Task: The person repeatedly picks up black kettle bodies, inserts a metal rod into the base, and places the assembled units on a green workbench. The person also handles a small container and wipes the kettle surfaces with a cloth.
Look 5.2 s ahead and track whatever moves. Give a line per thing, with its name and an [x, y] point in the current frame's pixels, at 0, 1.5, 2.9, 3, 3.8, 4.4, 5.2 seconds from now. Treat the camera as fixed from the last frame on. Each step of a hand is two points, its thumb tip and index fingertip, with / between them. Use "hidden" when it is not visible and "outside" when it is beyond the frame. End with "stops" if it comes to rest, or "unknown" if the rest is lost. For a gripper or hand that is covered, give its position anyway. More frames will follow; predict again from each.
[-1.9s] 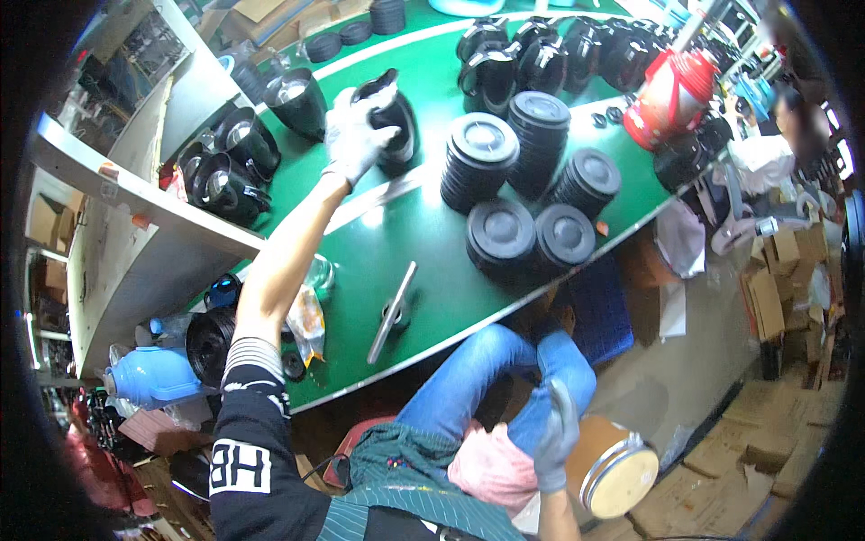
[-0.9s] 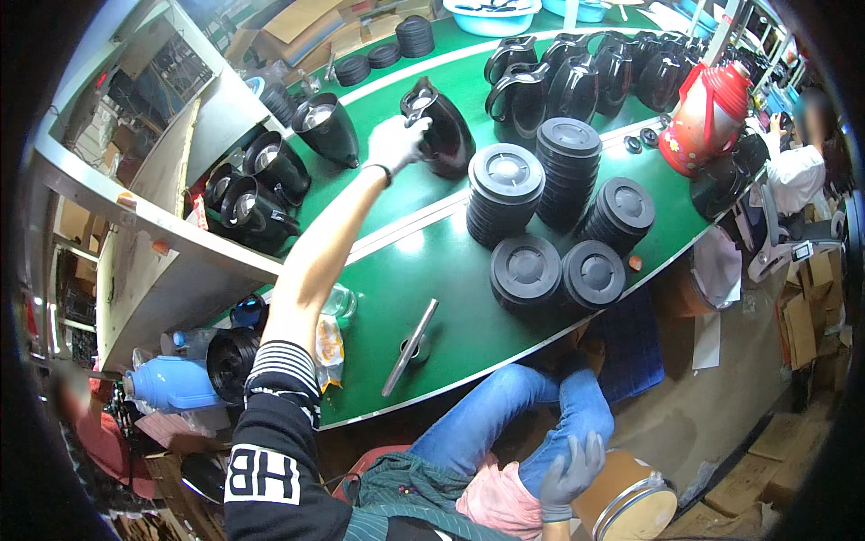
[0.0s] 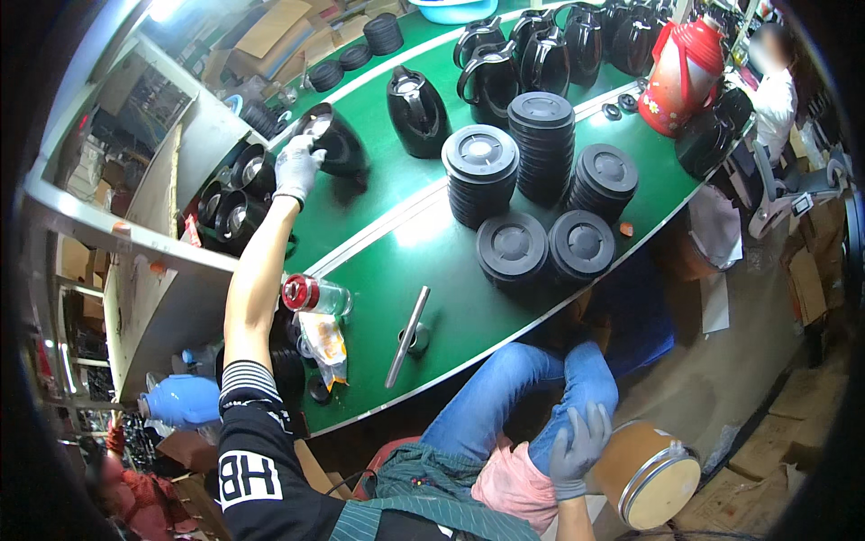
black kettle: [334, 141] [471, 478] [431, 423] [432, 423] [435, 419] [441, 446] [459, 480]
round black base cap: [511, 243] [511, 243] [511, 243] [511, 243] [511, 238] [471, 425] [511, 497]
left hand: [320, 154]/[312, 140] [416, 447]/[419, 416] [437, 469]/[448, 436] [437, 468]/[448, 435] [451, 457]/[462, 439] [445, 476]/[467, 450] [433, 442]/[456, 440]
right hand: [564, 430]/[574, 413] [489, 513]/[519, 482] [565, 468]/[536, 453] [564, 468]/[536, 453] [492, 260]/[512, 201] [475, 462]/[470, 397] [496, 526]/[546, 436]

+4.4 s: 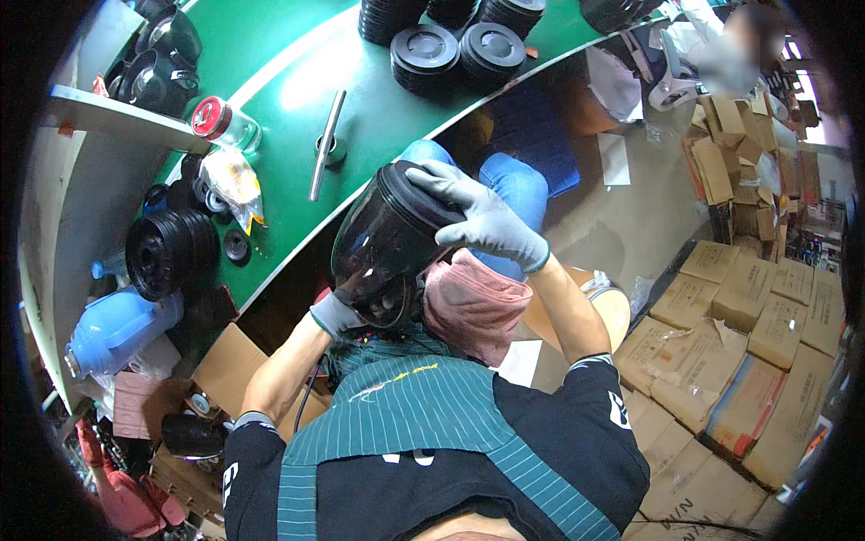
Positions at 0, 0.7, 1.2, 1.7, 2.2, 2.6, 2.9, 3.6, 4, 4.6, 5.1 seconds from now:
black kettle: [389, 243] [419, 265] [430, 310] [410, 253] [413, 253] [424, 258] [412, 267] [460, 275] [525, 266] [500, 243] [498, 258]
round black base cap: [423, 193] [497, 284] [497, 353] [504, 273] [500, 271] [511, 262] [502, 302] hidden hidden hidden hidden
left hand: [393, 306]/[407, 269] [372, 263]/[395, 257] [409, 310]/[433, 277] [364, 248]/[368, 227] [365, 248]/[369, 229] [379, 250]/[377, 207] [370, 250]/[376, 221] [413, 269]/[437, 217] [452, 309]/[479, 228] [501, 333]/[466, 280] [479, 343]/[451, 300]
right hand: [432, 248]/[412, 173] [483, 311]/[502, 198] [474, 367]/[466, 277] [518, 277]/[500, 218] [496, 310]/[512, 216] [487, 276]/[526, 239] [500, 343]/[526, 225] [536, 247]/[502, 234] [551, 251]/[524, 230] [554, 270]/[529, 240] [534, 292]/[516, 255]

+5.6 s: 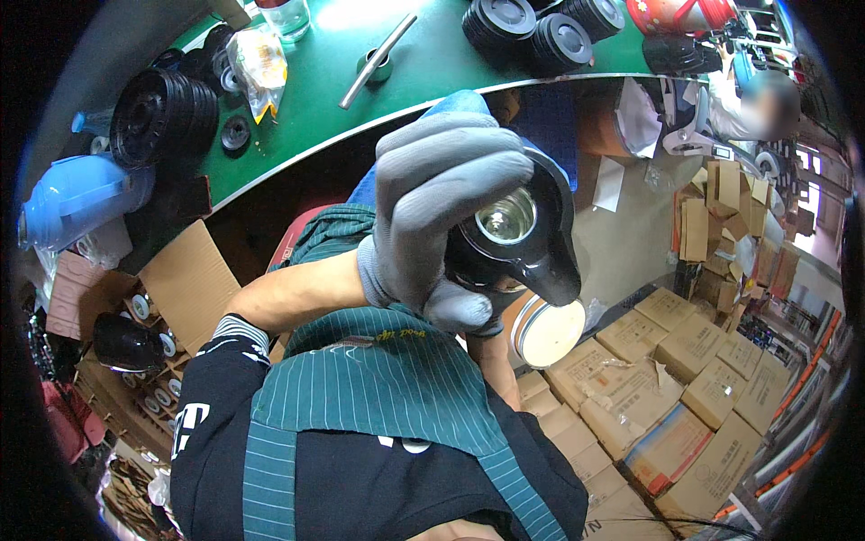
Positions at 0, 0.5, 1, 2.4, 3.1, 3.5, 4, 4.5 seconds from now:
black kettle: [511, 223] [514, 223] [487, 205] [482, 208] [443, 248] stops
round black base cap: hidden [597, 223] [495, 189] [493, 196] [454, 239] stops
metal T-handle wrench: [377, 62] [377, 62] [399, 53] [480, 148] [464, 205] [413, 189] [436, 133] [439, 158]
pink cloth: [462, 294] [462, 294] [462, 294] [462, 294] [462, 294] [476, 282] [463, 266] [529, 296]
left hand: [512, 296]/[523, 182] [408, 250]/[431, 202] [389, 74]/[387, 51] [456, 155]/[453, 139] [434, 213]/[445, 175] [389, 204]/[392, 176] [417, 141]/[422, 131] [426, 174]/[405, 180]
right hand: [536, 262]/[525, 220] [584, 242]/[576, 188] [525, 183]/[517, 135] [521, 184]/[507, 154] [498, 253]/[521, 218] [493, 278]/[504, 257] [462, 242]/[468, 209] [552, 298]/[547, 263]

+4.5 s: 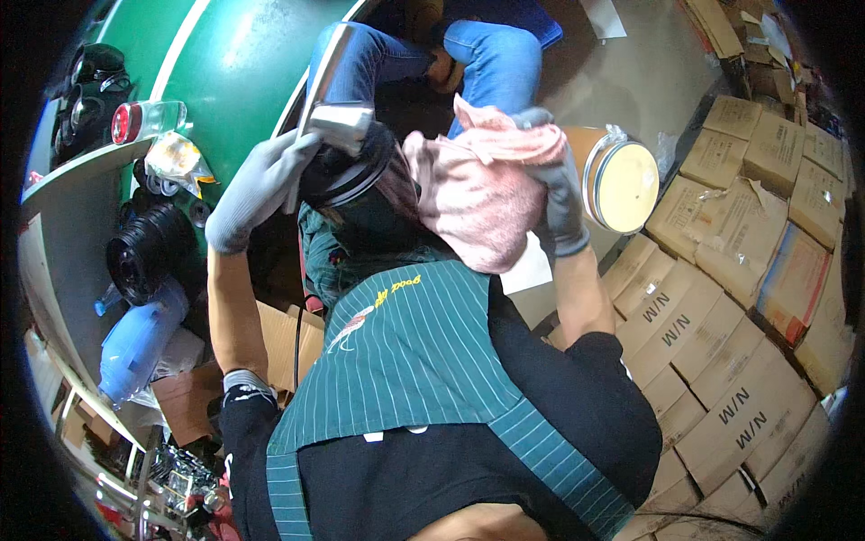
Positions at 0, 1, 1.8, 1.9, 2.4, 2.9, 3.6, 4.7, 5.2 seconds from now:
black kettle: [351, 176] [373, 171] [377, 185] stops
round black base cap: [347, 164] [373, 153] [396, 150] stops
metal T-handle wrench: [324, 111] [348, 89] [377, 106] [377, 112] [358, 127] [346, 139] [341, 137] [358, 129] [376, 135]
pink cloth: [480, 187] [430, 120] stops
left hand: [314, 137]/[321, 149] [337, 123]/[338, 131] [365, 136]/[331, 136] [374, 148]/[341, 108] [311, 130]/[260, 81] [369, 176]/[338, 101] [280, 116]/[303, 98] [392, 62]/[395, 82] [438, 79]/[452, 90]
right hand: [532, 167]/[509, 128] [394, 209]/[429, 98] [501, 69]/[458, 32] [421, 43]/[390, 39] [387, 53]/[350, 59] [307, 102]/[278, 100] [426, 109]/[393, 113] [403, 263]/[400, 252] [356, 298]/[389, 266]

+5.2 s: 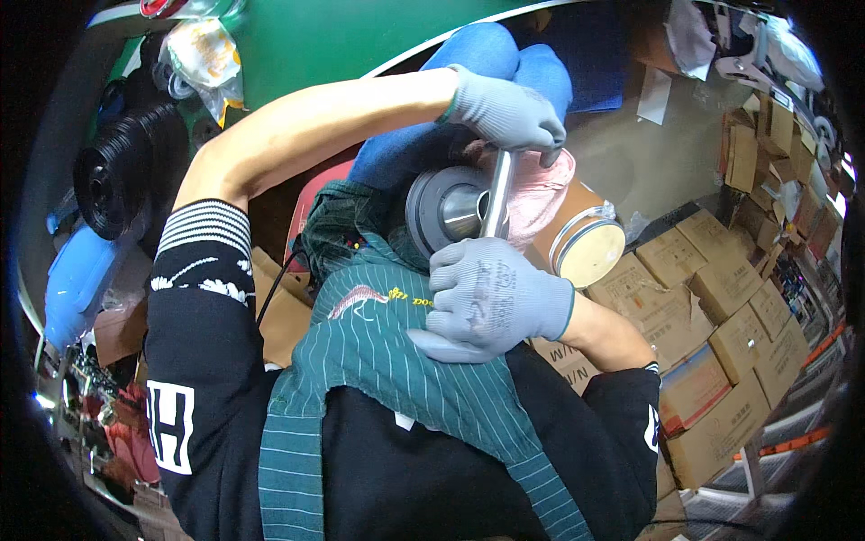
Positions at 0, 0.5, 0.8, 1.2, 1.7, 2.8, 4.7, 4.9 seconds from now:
black kettle: [443, 223] [443, 223] [447, 225] [442, 270] [459, 263] hidden hidden hidden
round black base cap: [450, 212] [450, 212] [457, 219] [443, 283] [461, 263] hidden hidden hidden
metal T-handle wrench: [493, 200] [473, 119] outside [355, 34] outside outside stops
left hand: [550, 158]/[548, 165] [445, 42]/[449, 60] [326, 17]/[329, 17] [328, 63]/[330, 58] [317, 20]/[294, 7] unknown
right hand: [420, 343]/[456, 325] [495, 306]/[536, 248] [431, 274]/[485, 192] [426, 331]/[461, 275] [452, 312]/[491, 252] [565, 146]/[499, 143] [483, 207]/[534, 169] [495, 207]/[537, 161]

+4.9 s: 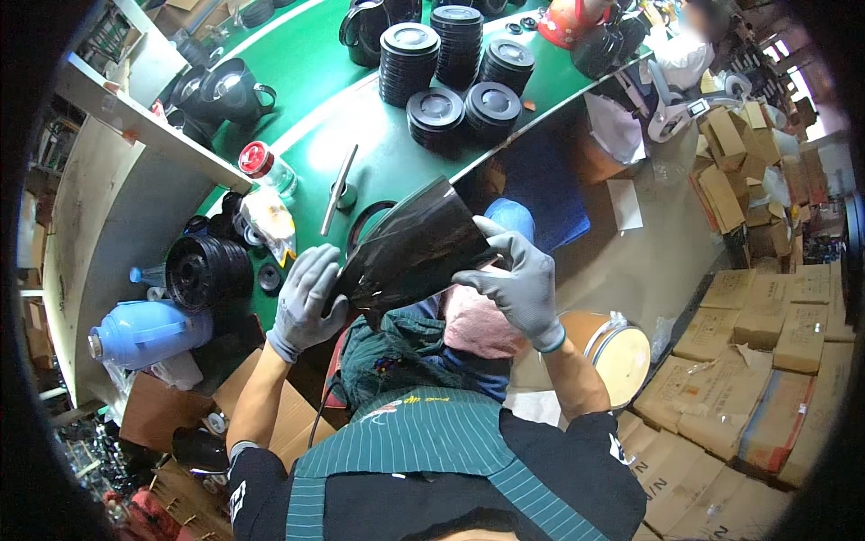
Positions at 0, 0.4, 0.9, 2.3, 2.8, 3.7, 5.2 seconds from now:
black kettle: [412, 249] [404, 254] [453, 280] [500, 289] [449, 280] [372, 254] [425, 277]
round black base cap: [493, 103] [493, 103] [493, 103] [493, 103] [493, 103] [490, 98] [502, 274]
left hand: [342, 291]/[336, 257] [359, 246]/[350, 207] [410, 258]/[429, 189] [414, 259]/[440, 215] [376, 248]/[388, 224] [363, 258]/[385, 250] [380, 278]/[385, 246]
right hand: [456, 278]/[475, 243] [490, 242]/[476, 235] [482, 291]/[467, 270] [481, 313]/[488, 265] [492, 281]/[481, 265] [469, 116]/[499, 84] [505, 260]/[491, 224]

